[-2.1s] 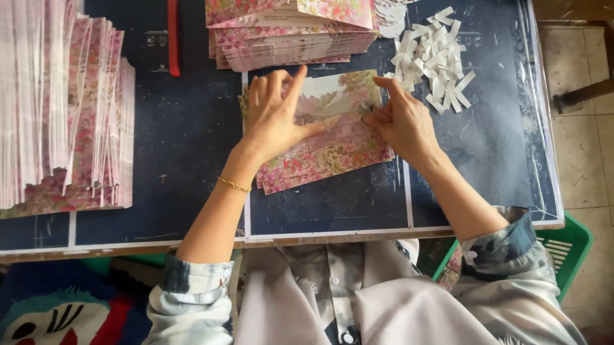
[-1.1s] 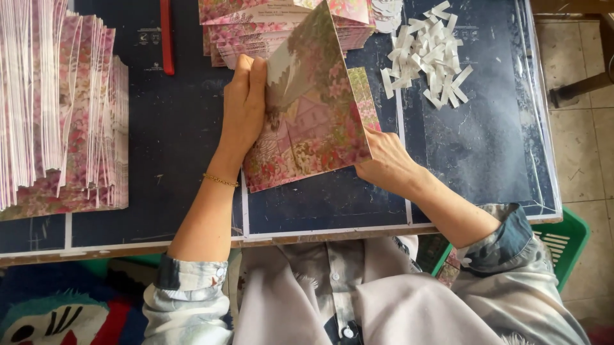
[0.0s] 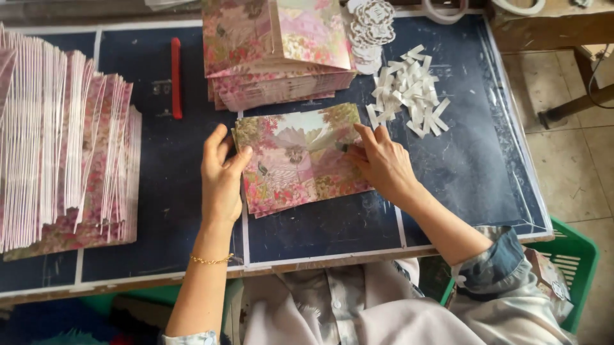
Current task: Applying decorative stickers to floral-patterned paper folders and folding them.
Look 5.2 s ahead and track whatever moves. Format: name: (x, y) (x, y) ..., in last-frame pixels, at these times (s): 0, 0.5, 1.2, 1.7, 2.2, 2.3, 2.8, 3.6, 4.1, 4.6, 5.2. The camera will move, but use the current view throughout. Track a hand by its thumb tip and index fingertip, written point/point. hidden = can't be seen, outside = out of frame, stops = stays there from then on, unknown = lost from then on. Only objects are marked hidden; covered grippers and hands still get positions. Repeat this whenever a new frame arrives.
floral paper folder: (302, 156) (315, 145) (315, 174) (300, 175) (322, 170) (322, 174) (320, 181) stops
small stack of floral folders with stickers: (288, 205) (314, 114) hidden hidden hidden hidden hidden hidden hidden hidden hidden
pile of white backing strips: (409, 92) (409, 92) (401, 100) (403, 109) (430, 113) (416, 127) (440, 112) (437, 124) stops
pile of white and gold stickers: (370, 31) (370, 31) (370, 31) (370, 31) (370, 31) (370, 31) (370, 31) (369, 43) (395, 69) stops
small metal blade: hidden hidden hidden hidden hidden hidden hidden hidden (412, 37) (392, 58) (446, 31)
left hand: (247, 147)/(219, 124) (272, 162)/(256, 120) (276, 191)/(250, 160) (265, 195)/(232, 163) (287, 188)/(248, 151) (287, 191)/(248, 153) (278, 192)/(248, 150) (277, 193)/(251, 153) (287, 198)/(264, 156) (306, 170)/(317, 164) (339, 141)/(328, 141)
right hand: (350, 158)/(357, 125) (369, 158)/(381, 149) (404, 36)/(404, 39) (388, 91)/(376, 79) (388, 133)/(379, 117) (405, 106)/(390, 100) (408, 141)/(396, 124) (362, 21)/(346, 17) (423, 37)/(405, 20) (387, 72)/(403, 66) (449, 39)/(447, 51)

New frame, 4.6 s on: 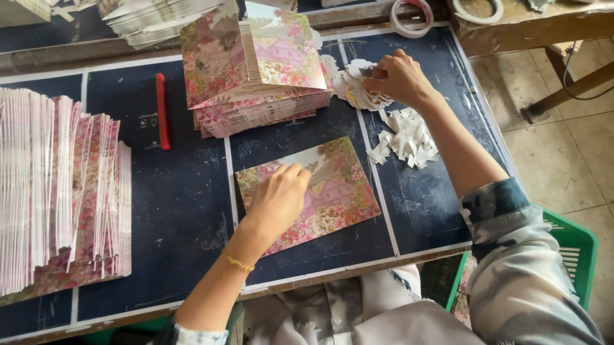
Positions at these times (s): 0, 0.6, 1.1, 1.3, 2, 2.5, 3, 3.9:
white and gold scalloped sticker: hidden (394, 53) (319, 134) (318, 136) (316, 136) (322, 146) (322, 140) (325, 157)
small metal blade: (367, 72) (413, 44) (349, 117) (348, 118) (325, 136) hidden hidden (342, 139)
left hand: (293, 186)/(304, 180) (322, 156)/(312, 156) (310, 150)/(307, 136) (311, 150)/(313, 151) (308, 150)/(304, 129) (313, 157)/(314, 132) (311, 151)/(310, 129) (290, 140)/(290, 125)
right hand: (364, 86)/(378, 79) (417, 51)/(416, 62) (340, 131)/(339, 129) (334, 132)/(335, 126) (330, 146)/(319, 134) (340, 143)/(321, 122) (413, 145)/(415, 121) (332, 157)/(348, 163)

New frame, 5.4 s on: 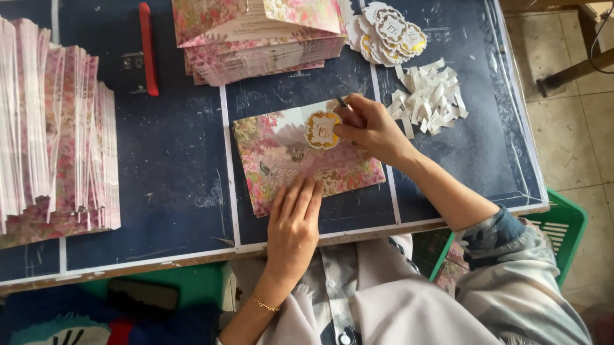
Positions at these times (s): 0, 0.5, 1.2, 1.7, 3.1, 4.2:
floral paper folder: (255, 15) (255, 15) (255, 15) (255, 15) (309, 80) (310, 154)
white and gold scalloped sticker: (323, 130) (310, 152) (309, 152) (308, 151) (310, 157) hidden
small metal blade: (342, 103) (321, 131) (315, 131) (313, 130) hidden (400, 8)
left hand: (314, 199)/(321, 184) (314, 201)/(319, 184) (315, 198)/(317, 185) (316, 198)/(317, 186) (289, 113)/(282, 69) (329, 121)/(312, 137)
right hand: (332, 127)/(343, 122) (323, 146)/(321, 135) (323, 148)/(322, 134) (320, 146)/(326, 139) (334, 157)/(316, 146) (393, 29)/(411, 31)

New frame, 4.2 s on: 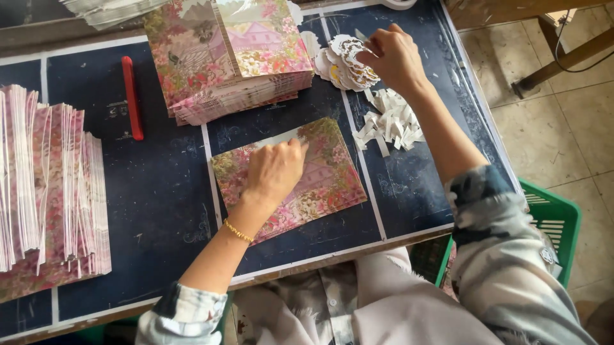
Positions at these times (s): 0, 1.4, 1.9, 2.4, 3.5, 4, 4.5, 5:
white and gold scalloped sticker: (359, 58) (287, 119) (292, 124) (292, 133) (289, 172) stops
small metal blade: (362, 37) (305, 97) (295, 128) (287, 157) (299, 149) (289, 151) (290, 154) (293, 156)
left hand: (308, 146)/(293, 161) (283, 128)/(284, 136) (286, 132)/(287, 148) (283, 132)/(290, 149) (273, 193)/(266, 167) (279, 189)/(266, 165) (281, 191)/(269, 168) (282, 191)/(271, 171)
right hand: (358, 56)/(374, 57) (301, 116)/(306, 84) (357, 102)/(348, 74) (296, 153)/(302, 149) (300, 172)/(305, 162) (296, 174)/(292, 156) (299, 172)/(298, 160) (298, 175)/(300, 161)

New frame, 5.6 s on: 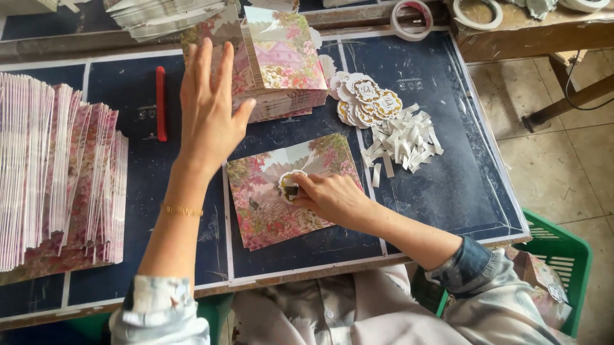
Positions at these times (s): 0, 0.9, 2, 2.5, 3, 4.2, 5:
floral paper folder: (254, 52) (296, 187) stops
white and gold scalloped sticker: hidden hidden (363, 97) (345, 112) (313, 138) (318, 141) (298, 183)
small metal blade: (292, 191) (320, 185) (371, 83) (378, 91) (330, 125) hidden (298, 164)
left hand: (253, 98)/(227, 44) (318, 233)/(301, 192) (327, 156)/(323, 155) (320, 144)/(315, 128) (306, 147)/(305, 118) (312, 150)/(306, 123) (278, 124)/(292, 114)
right hand: (293, 204)/(294, 178) (323, 193)/(324, 183) (369, 94)/(382, 102) (365, 110)/(364, 118) (324, 142)/(336, 127) (362, 148)/(378, 133) (306, 179)/(307, 176)

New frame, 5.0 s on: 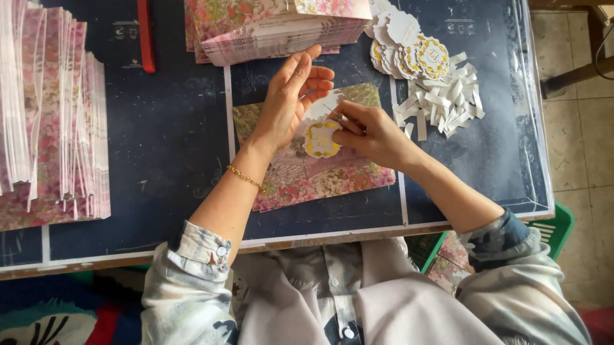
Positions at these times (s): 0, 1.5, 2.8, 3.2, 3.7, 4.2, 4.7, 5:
small metal blade: (325, 116) (317, 115) (334, 112) (328, 115) (326, 116) (328, 116) (328, 120) (345, 114)
left hand: (308, 60)/(321, 49) (290, 76)/(305, 62) (328, 177)/(303, 113) (325, 173)/(303, 114) (316, 160)/(304, 115) (317, 159)/(305, 114) (314, 160)/(304, 115) (312, 154)/(301, 111)
right hand: (333, 135)/(334, 131) (328, 133)/(345, 130) (332, 137)/(338, 123) (330, 138)/(341, 132) (330, 139)/(345, 135) (332, 138)/(346, 134) (331, 143)/(347, 136) (339, 138)/(354, 125)

